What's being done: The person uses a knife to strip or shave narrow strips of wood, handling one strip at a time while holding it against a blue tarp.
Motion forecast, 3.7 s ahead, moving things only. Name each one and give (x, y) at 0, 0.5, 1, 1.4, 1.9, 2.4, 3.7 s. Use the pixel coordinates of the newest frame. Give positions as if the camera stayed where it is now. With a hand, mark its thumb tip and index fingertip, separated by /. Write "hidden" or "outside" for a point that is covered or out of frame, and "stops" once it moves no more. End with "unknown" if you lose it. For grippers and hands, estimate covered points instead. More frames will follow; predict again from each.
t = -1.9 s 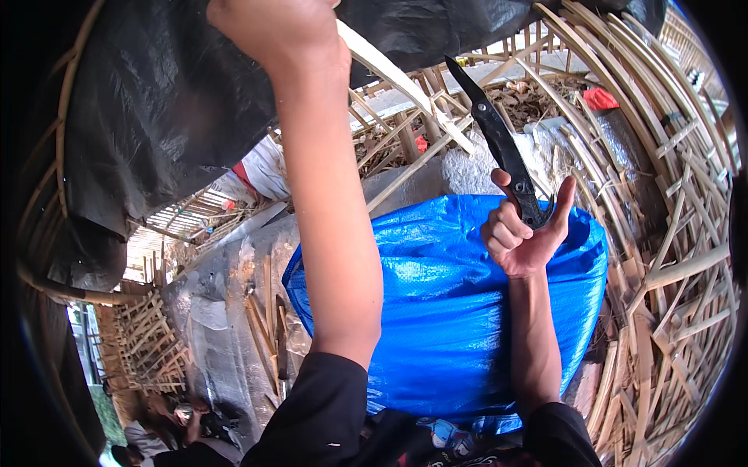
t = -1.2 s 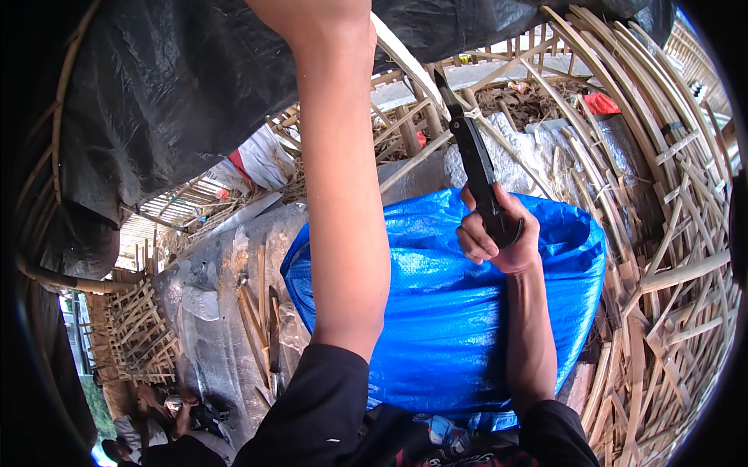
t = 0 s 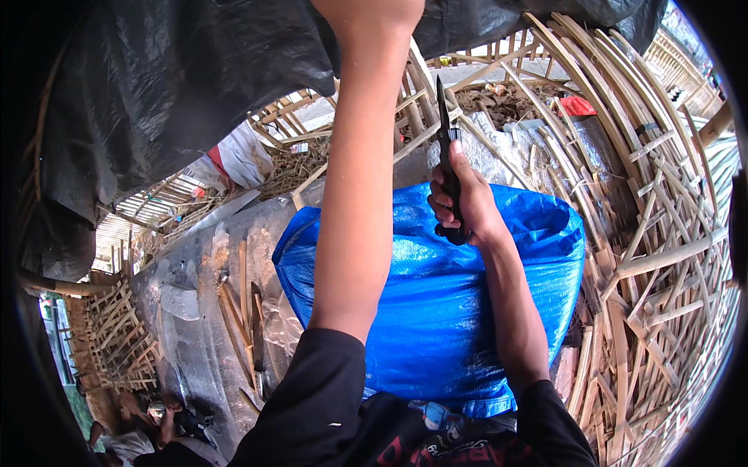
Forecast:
black folding knife: (448, 149) (442, 149) (441, 148) (464, 134) (440, 141) (438, 137) (452, 138)
long pale bamboo strip: (411, 49) (405, 46) (408, 54) (385, 49) (401, 60) (372, 59) (446, 85)
right hand: (458, 142)/(442, 182) (437, 146)/(436, 179) (441, 139)/(429, 180) (460, 134)/(476, 157) (439, 127)/(435, 170) (428, 133)/(444, 156) (454, 130)/(449, 173)

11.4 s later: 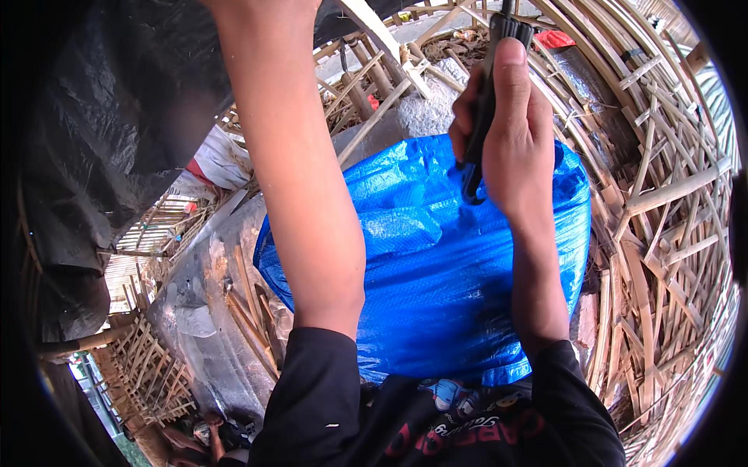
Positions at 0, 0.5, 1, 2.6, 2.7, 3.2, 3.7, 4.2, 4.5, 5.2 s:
black folding knife: (500, 53) (437, 84) (414, 87) (398, 87) (395, 88) (404, 94) (419, 93) (408, 94) (412, 101) (393, 96)
long pale bamboo strip: (360, 14) (360, 3) (379, 9) (312, 10) (309, 10) (318, 8) (337, 1) (330, 2) (344, 1) (322, 14)
right hand: (520, 41)/(468, 97) (427, 93)/(453, 115) (412, 86)/(410, 132) (404, 94)/(416, 123) (403, 97)/(417, 124) (409, 97)/(418, 129) (416, 94)/(414, 128) (412, 97)/(404, 134) (409, 106)/(405, 146) (400, 99)/(407, 131)

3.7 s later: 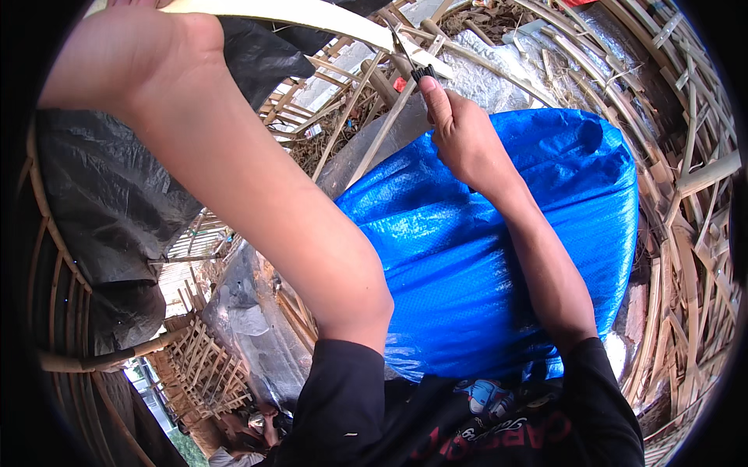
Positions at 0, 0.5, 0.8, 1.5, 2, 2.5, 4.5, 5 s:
black folding knife: (424, 82) (412, 85) (420, 91) (395, 91) (393, 90) (408, 82) (427, 99) (453, 101)
long pale bamboo strip: (292, 11) (280, 17) (291, 12) (280, 29) (274, 26) (280, 31) hidden hidden
right hand: (418, 85)/(428, 120) (414, 90)/(418, 129) (417, 97)/(423, 140) (401, 94)/(421, 125) (401, 91)/(416, 123) (409, 90)/(422, 114) (429, 101)/(451, 151) (452, 106)/(476, 133)

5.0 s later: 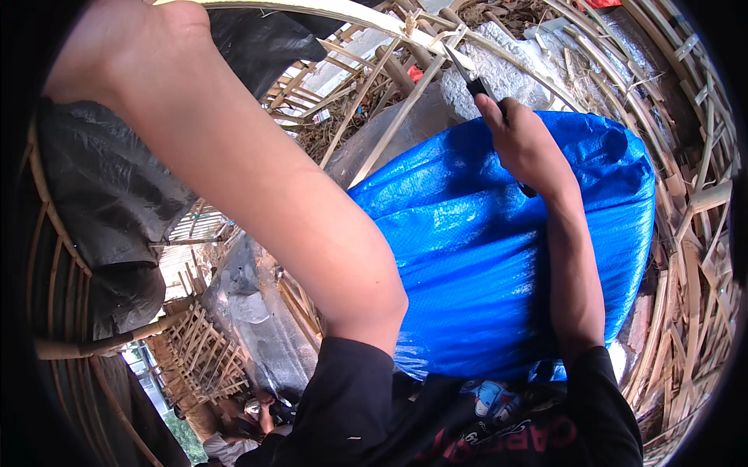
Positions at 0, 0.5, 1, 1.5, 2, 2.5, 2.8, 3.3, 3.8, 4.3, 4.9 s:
black folding knife: (482, 93) (444, 80) (476, 80) (429, 68) (453, 82) (455, 72) (466, 74) (472, 71) (438, 80) (412, 81) (441, 81)
long pale bamboo strip: hidden (312, 9) (296, 2) (281, 13) (275, 17) (260, 13) (263, 9) (264, 17) (285, 17) (286, 19) (286, 11)
right hand: (482, 98)/(502, 129) (449, 100)/(453, 119) (466, 100)/(476, 121) (431, 163)/(439, 64) (451, 154)/(451, 78) (487, 82)/(468, 119) (501, 80)/(486, 130) (495, 84)/(482, 132) (460, 108)/(461, 146) (440, 138)/(455, 152) (438, 119)/(452, 142)

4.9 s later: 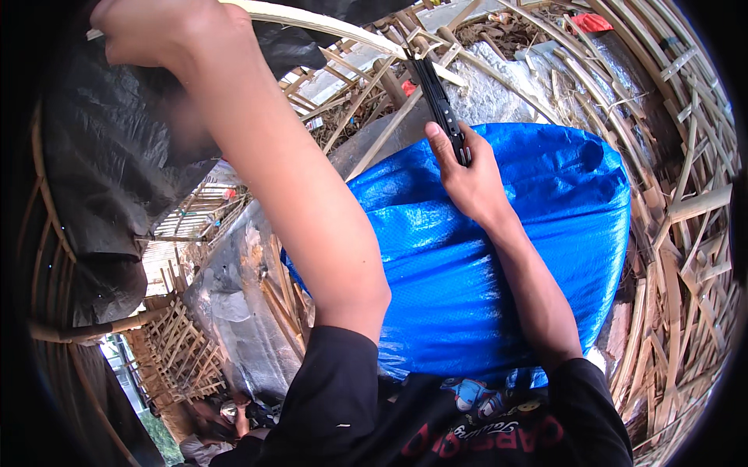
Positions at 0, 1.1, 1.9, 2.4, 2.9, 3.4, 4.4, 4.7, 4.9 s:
black folding knife: (434, 93) (442, 96) (452, 61) (527, 37) (494, 31) (446, 54) (483, 47) (482, 46) (468, 49)
long pale bamboo strip: (304, 19) (339, 18) (291, 20) (277, 14) (290, 7) outside outside (302, 6) (293, 13)
right hand: (428, 127)/(440, 150) (439, 134)/(457, 148) (452, 118)/(482, 131) (587, 82)/(553, 116) (498, 108)/(525, 116) (465, 130)/(490, 122) (482, 113)/(506, 114) (486, 111)/(515, 112) (466, 126)/(494, 124)

